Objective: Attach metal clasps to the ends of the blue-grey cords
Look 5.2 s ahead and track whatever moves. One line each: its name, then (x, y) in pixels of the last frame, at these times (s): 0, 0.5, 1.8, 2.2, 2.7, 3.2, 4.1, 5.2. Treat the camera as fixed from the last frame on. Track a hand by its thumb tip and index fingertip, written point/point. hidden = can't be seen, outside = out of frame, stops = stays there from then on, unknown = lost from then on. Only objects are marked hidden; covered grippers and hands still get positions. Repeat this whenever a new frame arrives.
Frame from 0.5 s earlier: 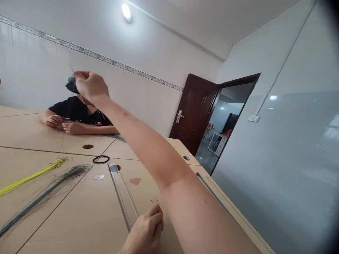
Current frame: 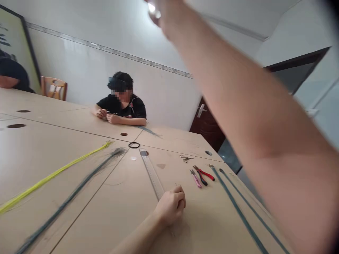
thin cord strand: hidden hidden (232, 187) (222, 182) (219, 188) (222, 185) (226, 191) (229, 191)
left hand: (183, 201)/(183, 209) (182, 202)/(189, 202) (228, 163)/(226, 172) (218, 160)/(217, 167) (214, 161)/(214, 170) (223, 163)/(222, 172) (221, 161)/(221, 171) (224, 158)/(223, 168)

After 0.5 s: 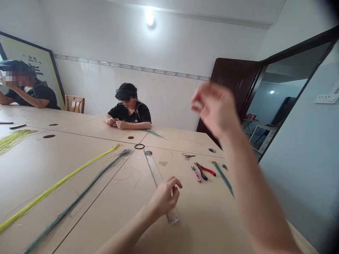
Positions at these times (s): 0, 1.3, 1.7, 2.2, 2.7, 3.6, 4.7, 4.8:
thin cord strand: hidden (203, 169) (194, 166) (193, 171) (194, 168) (195, 172) stops
left hand: (176, 192)/(183, 193) (201, 150)/(199, 158) (192, 148)/(192, 154) (191, 150)/(191, 157) (195, 150)/(194, 158) (193, 149)/(193, 157) (192, 145)/(192, 154) (192, 145)/(193, 154)
right hand: (188, 100)/(182, 104) (203, 142)/(201, 153) (200, 142)/(194, 148) (198, 149)/(197, 152) (198, 153)/(199, 156) (198, 148)/(194, 152) (213, 148)/(215, 154) (212, 151)/(213, 154)

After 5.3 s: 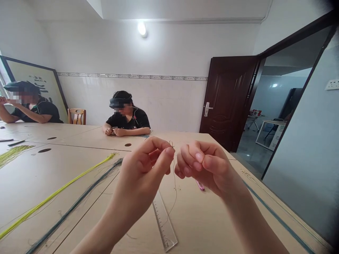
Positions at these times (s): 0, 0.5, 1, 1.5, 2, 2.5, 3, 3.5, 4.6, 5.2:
thin cord strand: (175, 185) (176, 185) (180, 155) (179, 191) (183, 191) (179, 187) (178, 190) (178, 191) hidden (186, 200)
left hand: (173, 148)/(174, 160) (174, 149)/(175, 163) (175, 161)/(175, 165) (179, 159)/(181, 171) (181, 154)/(181, 169) (179, 156)/(181, 166) (179, 159)/(179, 169) (177, 159)/(176, 169) (197, 194)/(197, 201) (190, 157)/(190, 165)
right hand: (197, 161)/(201, 166) (200, 137)/(200, 164) (182, 156)/(178, 158) (187, 162)/(185, 164) (187, 163)/(189, 169) (186, 155)/(180, 159) (188, 158)/(185, 163) (184, 154)/(183, 159) (204, 131)/(203, 138) (187, 152)/(189, 163)

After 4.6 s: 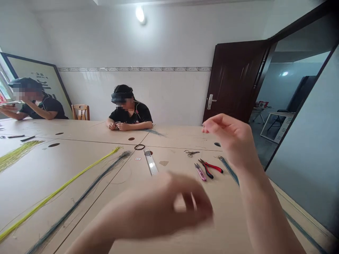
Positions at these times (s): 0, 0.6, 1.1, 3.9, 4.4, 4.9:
thin cord strand: hidden (187, 187) (184, 187) (120, 199) (154, 212) hidden
left hand: (198, 183)/(198, 189) (191, 147)/(191, 155) (187, 146)/(188, 154) (126, 121)/(118, 139) (167, 140)/(169, 155) (176, 166)/(177, 184)
right hand: (206, 122)/(205, 129) (188, 142)/(191, 153) (188, 146)/(184, 150) unknown

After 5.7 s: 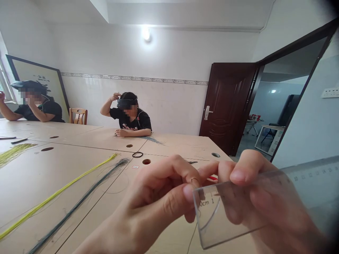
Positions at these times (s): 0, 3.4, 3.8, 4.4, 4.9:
thin cord strand: (193, 233) hidden hidden (188, 209) (187, 215)
clear plastic ruler: (270, 198) (168, 186) (174, 195) stops
right hand: (253, 190)/(249, 190) (166, 207)/(176, 211) (177, 160)/(177, 168) (201, 170)/(198, 173) (223, 165)/(205, 177)

